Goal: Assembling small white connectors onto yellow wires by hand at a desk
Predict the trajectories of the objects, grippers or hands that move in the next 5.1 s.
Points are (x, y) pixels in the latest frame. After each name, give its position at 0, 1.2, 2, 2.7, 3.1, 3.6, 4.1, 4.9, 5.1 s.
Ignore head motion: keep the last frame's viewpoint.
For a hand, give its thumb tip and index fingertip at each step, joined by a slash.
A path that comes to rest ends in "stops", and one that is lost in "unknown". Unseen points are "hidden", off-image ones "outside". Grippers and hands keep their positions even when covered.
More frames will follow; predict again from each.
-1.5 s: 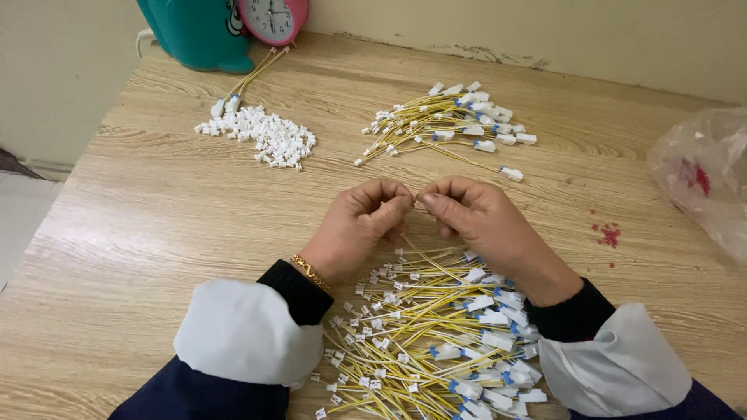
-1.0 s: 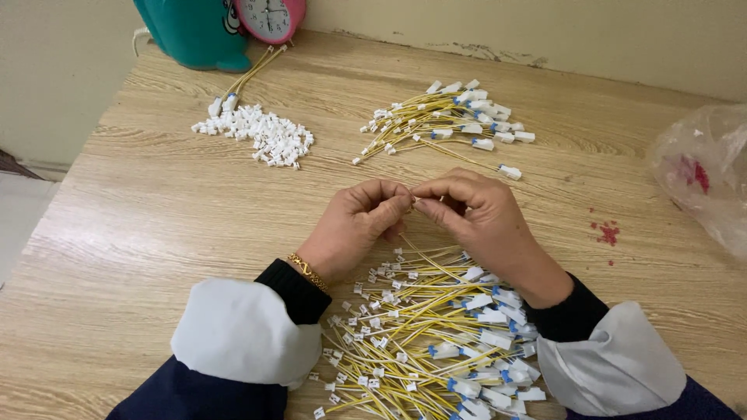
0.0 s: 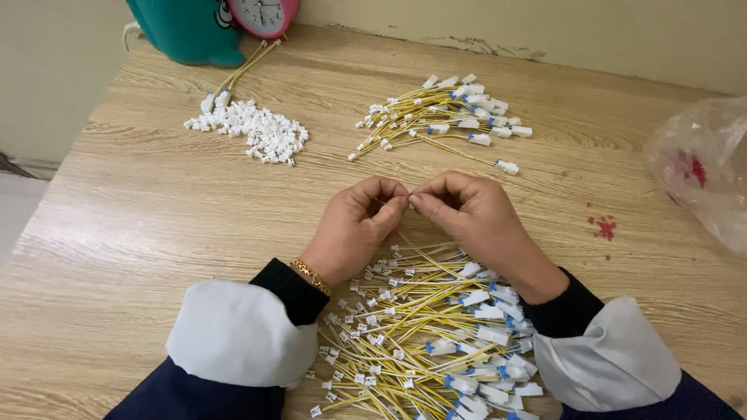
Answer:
yellow wire with white connectors: (411, 199) (427, 199) (421, 198) (446, 204) (449, 205) (450, 208) (442, 209) (423, 210) (423, 210)
left hand: (405, 204)/(410, 202) (403, 199)/(407, 200) (394, 186)/(395, 180) (402, 192)/(407, 205) (404, 195)/(410, 204) (405, 199)/(410, 203) (406, 198)/(411, 203) stops

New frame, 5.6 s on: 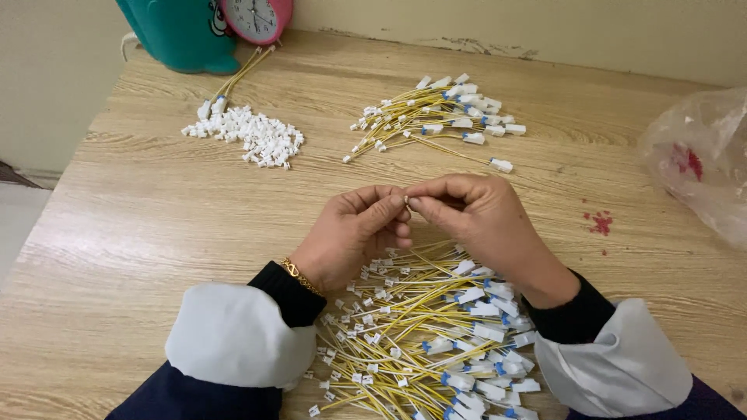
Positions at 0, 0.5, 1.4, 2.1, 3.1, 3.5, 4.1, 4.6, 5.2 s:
yellow wire with white connectors: (411, 207) (411, 207) (412, 205) (438, 233) stops
yellow wire with white connectors: (453, 152) (453, 152) (453, 152) (453, 152) (442, 184) (444, 182) (430, 195) (427, 188) (430, 196)
left hand: (401, 198)/(410, 205) (402, 196)/(409, 204) (403, 198)/(411, 202) (397, 196)/(402, 191) (382, 182)/(390, 169) (382, 185)/(390, 177) (375, 186)/(375, 187) (370, 184)/(371, 178) (369, 187)/(375, 182)
right hand: (417, 204)/(404, 193) (416, 198)/(407, 188) (417, 201)/(406, 191) (452, 193)/(443, 192) (489, 190)/(484, 186) (493, 187)/(491, 179) (482, 193)/(477, 182) (507, 201)/(496, 187) (588, 202)/(589, 198)

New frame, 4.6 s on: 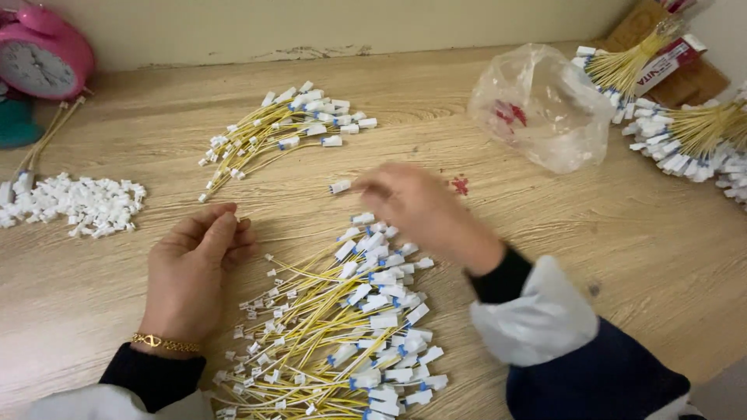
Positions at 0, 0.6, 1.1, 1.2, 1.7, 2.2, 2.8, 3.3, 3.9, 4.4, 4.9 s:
yellow wire with white connectors: (292, 204) (300, 210) (303, 210) (304, 212) (265, 230) (263, 242) (260, 242) (281, 253) (269, 238) (277, 217) (284, 215)
left hand: (231, 219)/(233, 211) (234, 221)/(241, 213) (241, 222)/(247, 215) (242, 221)/(250, 214) (263, 221)/(267, 211) (261, 223)/(269, 216) (248, 217)/(256, 211) (251, 220)/(259, 213) (263, 225)/(270, 220) (248, 215)/(244, 200) (252, 214)/(261, 211)
right hand: (368, 194)/(356, 184) (447, 170)/(449, 166) (440, 172)/(446, 173) (431, 167)/(438, 166) (262, 207)/(272, 203) (256, 215)/(263, 211) (270, 227)/(239, 213) (270, 220)/(242, 204) (261, 225)/(252, 225) (259, 221)/(244, 217) (260, 219)/(249, 213)

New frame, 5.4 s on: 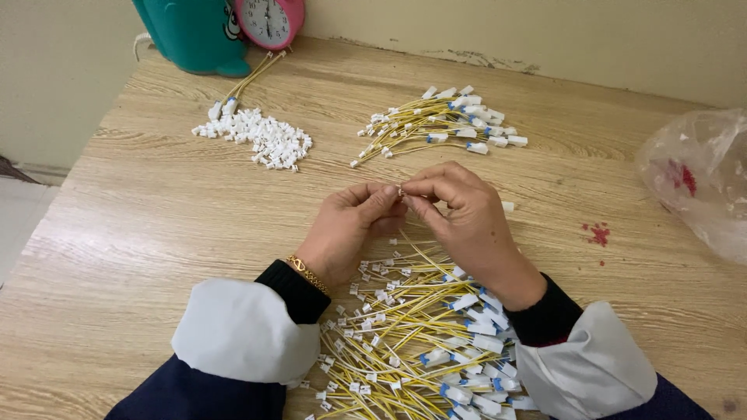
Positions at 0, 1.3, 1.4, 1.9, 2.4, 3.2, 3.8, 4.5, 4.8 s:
yellow wire with white connectors: hidden hidden hidden hidden hidden hidden (441, 238) (430, 205) (462, 177)
yellow wire with white connectors: (441, 203) (431, 203) (431, 204) (434, 206) (436, 206) (443, 211) (435, 144) (438, 137) (438, 137)
left hand: (392, 187)/(399, 196) (395, 191)/(400, 199) (395, 191)/(400, 199) (397, 194)/(400, 203) (397, 194)/(405, 198) (408, 204)/(413, 204) (398, 209)/(399, 220) (426, 253)/(426, 241) (405, 205)/(403, 185)
right hand: (408, 194)/(401, 186) (408, 200)/(405, 190) (408, 199)/(404, 192) (408, 201)/(402, 196) (415, 205)/(408, 196) (418, 212)/(410, 201) (476, 157)/(473, 144) (478, 218)/(476, 201) (511, 206)/(514, 187)

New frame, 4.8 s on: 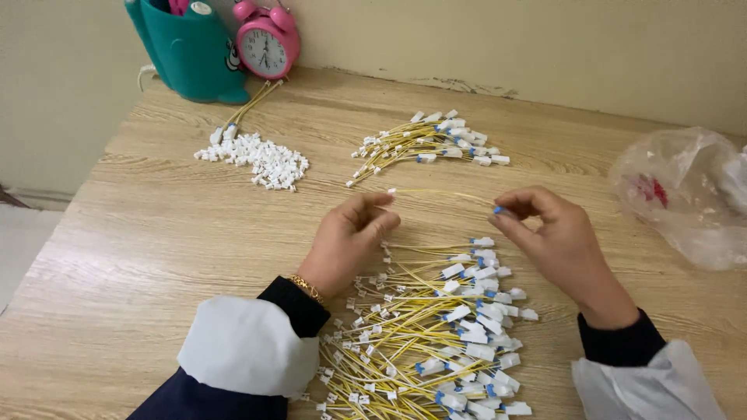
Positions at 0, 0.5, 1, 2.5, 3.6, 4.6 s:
yellow wire with white connectors: (449, 195) (447, 212) (448, 223) (432, 226) (432, 230) (413, 231)
left hand: (398, 222)/(395, 203) (377, 204)/(385, 199) (384, 212)/(390, 205) (379, 218)/(386, 213) (380, 221)/(387, 216) (395, 226)/(397, 217)
right hand: (496, 221)/(498, 204) (496, 229)/(504, 223) (500, 225)/(500, 218) (581, 273)/(584, 280) (576, 278)/(580, 275) (452, 205)/(445, 220)

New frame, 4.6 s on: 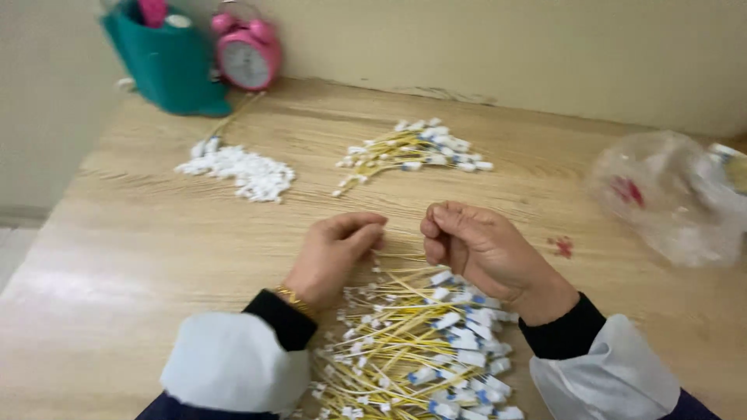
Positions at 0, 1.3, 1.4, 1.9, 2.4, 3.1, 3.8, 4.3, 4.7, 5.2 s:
left hand: (384, 232)/(386, 223) (384, 232)/(388, 229) (384, 232)/(388, 229) (384, 234)/(388, 233) (383, 233)/(387, 230) (383, 229)/(388, 229) (381, 229)/(383, 229) (381, 229)/(383, 228) (378, 220)/(376, 214) (373, 215)/(377, 214)
right hand: (440, 210)/(434, 225) (398, 220)/(391, 214) (394, 221)/(385, 212) (392, 226)/(385, 220) (394, 224)/(388, 221) (393, 223)/(386, 224) (389, 226)/(381, 222) (391, 224)/(380, 220) (391, 226)/(384, 222) (393, 223)/(387, 218)

